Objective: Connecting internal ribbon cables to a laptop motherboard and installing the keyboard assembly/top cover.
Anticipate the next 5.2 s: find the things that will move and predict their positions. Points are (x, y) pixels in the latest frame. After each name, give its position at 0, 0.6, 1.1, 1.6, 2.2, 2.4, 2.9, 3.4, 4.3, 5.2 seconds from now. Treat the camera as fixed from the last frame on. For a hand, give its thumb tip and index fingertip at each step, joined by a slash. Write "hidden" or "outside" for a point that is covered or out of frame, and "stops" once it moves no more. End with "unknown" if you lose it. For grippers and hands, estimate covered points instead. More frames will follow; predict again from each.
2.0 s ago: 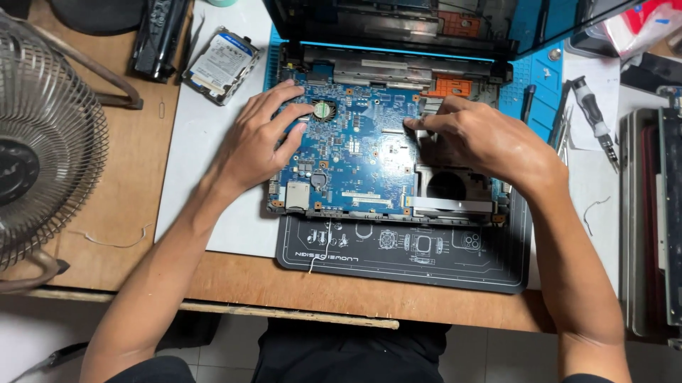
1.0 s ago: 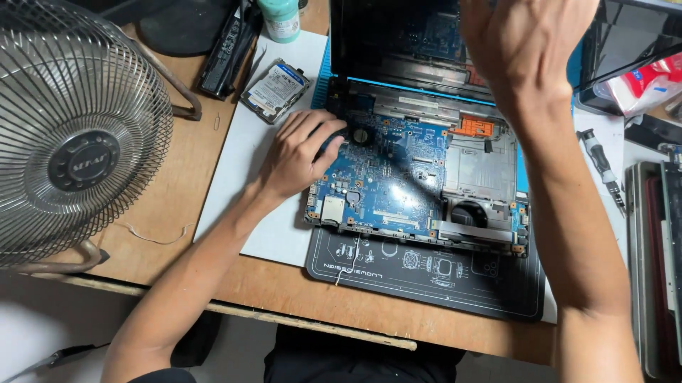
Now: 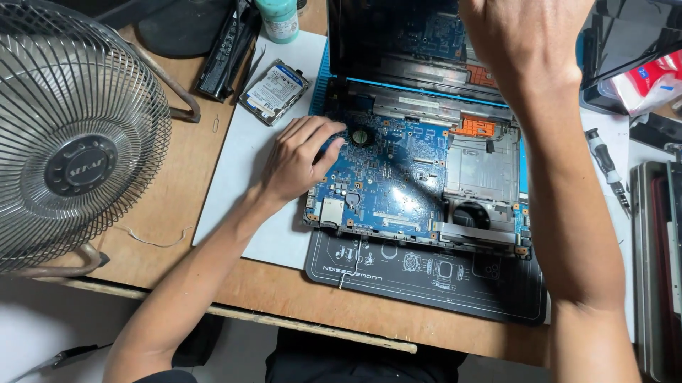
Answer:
left hand: (342, 141)/(344, 133) (342, 141)/(345, 132) (343, 142)/(345, 132) (342, 142)/(345, 137) (356, 138)/(355, 142) (378, 148)/(373, 151) (431, 159)/(424, 159) (433, 148)/(433, 147) stops
right hand: (498, 35)/(493, 46) outside unknown

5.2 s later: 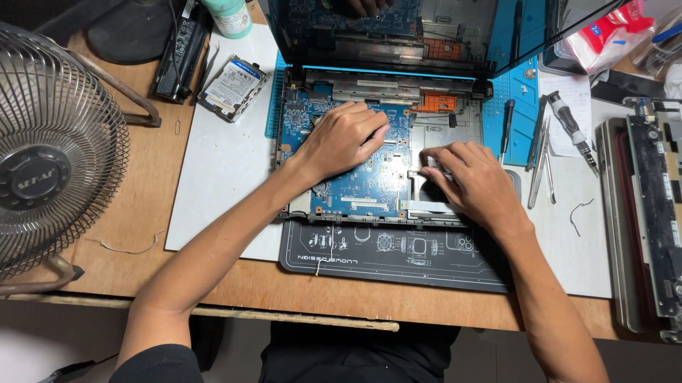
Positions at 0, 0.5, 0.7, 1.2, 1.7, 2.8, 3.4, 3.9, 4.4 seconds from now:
mint green floral laptop top cover: (658, 217) (658, 217) (658, 217) (658, 217) (658, 217) (658, 217) (658, 217) (658, 217) outside
left hand: (385, 127)/(386, 129) (386, 126)/(386, 130) (386, 126)/(385, 130) (386, 127)/(385, 130) (386, 127)/(385, 130) (386, 126)/(385, 130) (414, 136)/(405, 138) (563, 172)/(564, 165) (629, 111)/(639, 102)
right hand: (426, 169)/(427, 154) (426, 168)/(427, 154) (425, 169)/(427, 154) (425, 169)/(427, 155) (426, 168)/(427, 154) (426, 167)/(426, 153) (447, 157)/(449, 157) (587, 207)/(610, 193) outside

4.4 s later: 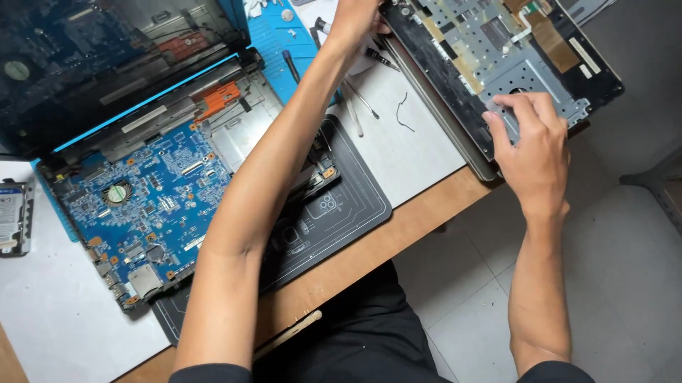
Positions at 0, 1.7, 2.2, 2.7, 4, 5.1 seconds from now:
mint green floral laptop top cover: (503, 53) (387, 116) (310, 81) (226, 170) (212, 167) (208, 174)
left hand: outside (184, 172)/(219, 129) outside (29, 215)/(37, 219) (50, 225)/(56, 202) (56, 236)/(54, 216)

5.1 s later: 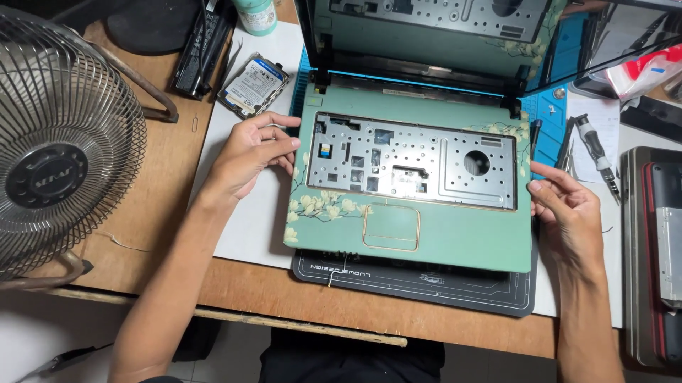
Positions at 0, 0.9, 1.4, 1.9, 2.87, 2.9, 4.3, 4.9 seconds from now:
mint green floral laptop top cover: (411, 173) (409, 162) stops
left hand: (299, 143)/(300, 124) (293, 122)/(300, 105) (306, 55)/(312, 42) (309, 47)/(315, 50) (309, 37)/(312, 68) (309, 36)/(313, 67) (311, 128)/(304, 104) (311, 139)/(304, 106)
right hand: (529, 185)/(531, 163) (535, 175)/(530, 160) (563, 94)/(554, 93) (562, 84)/(543, 98) (561, 75)/(536, 91) (561, 75)/(536, 90) (526, 145)/(545, 136) (507, 155)/(527, 141)

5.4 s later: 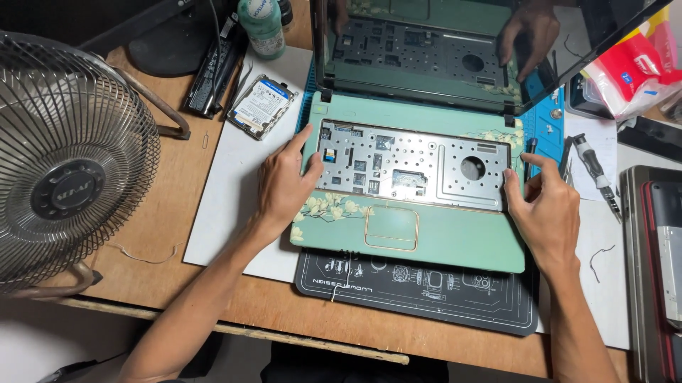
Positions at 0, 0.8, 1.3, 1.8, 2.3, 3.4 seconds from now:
small black-handled screwdriver: (532, 150) (532, 150) (532, 150) (532, 150) (536, 161) (548, 149)
right hand: (511, 174)/(524, 158) (511, 169)/(523, 158) (511, 168)/(521, 159) (533, 170)/(547, 160) (534, 176)/(544, 163) (510, 170)/(522, 154)

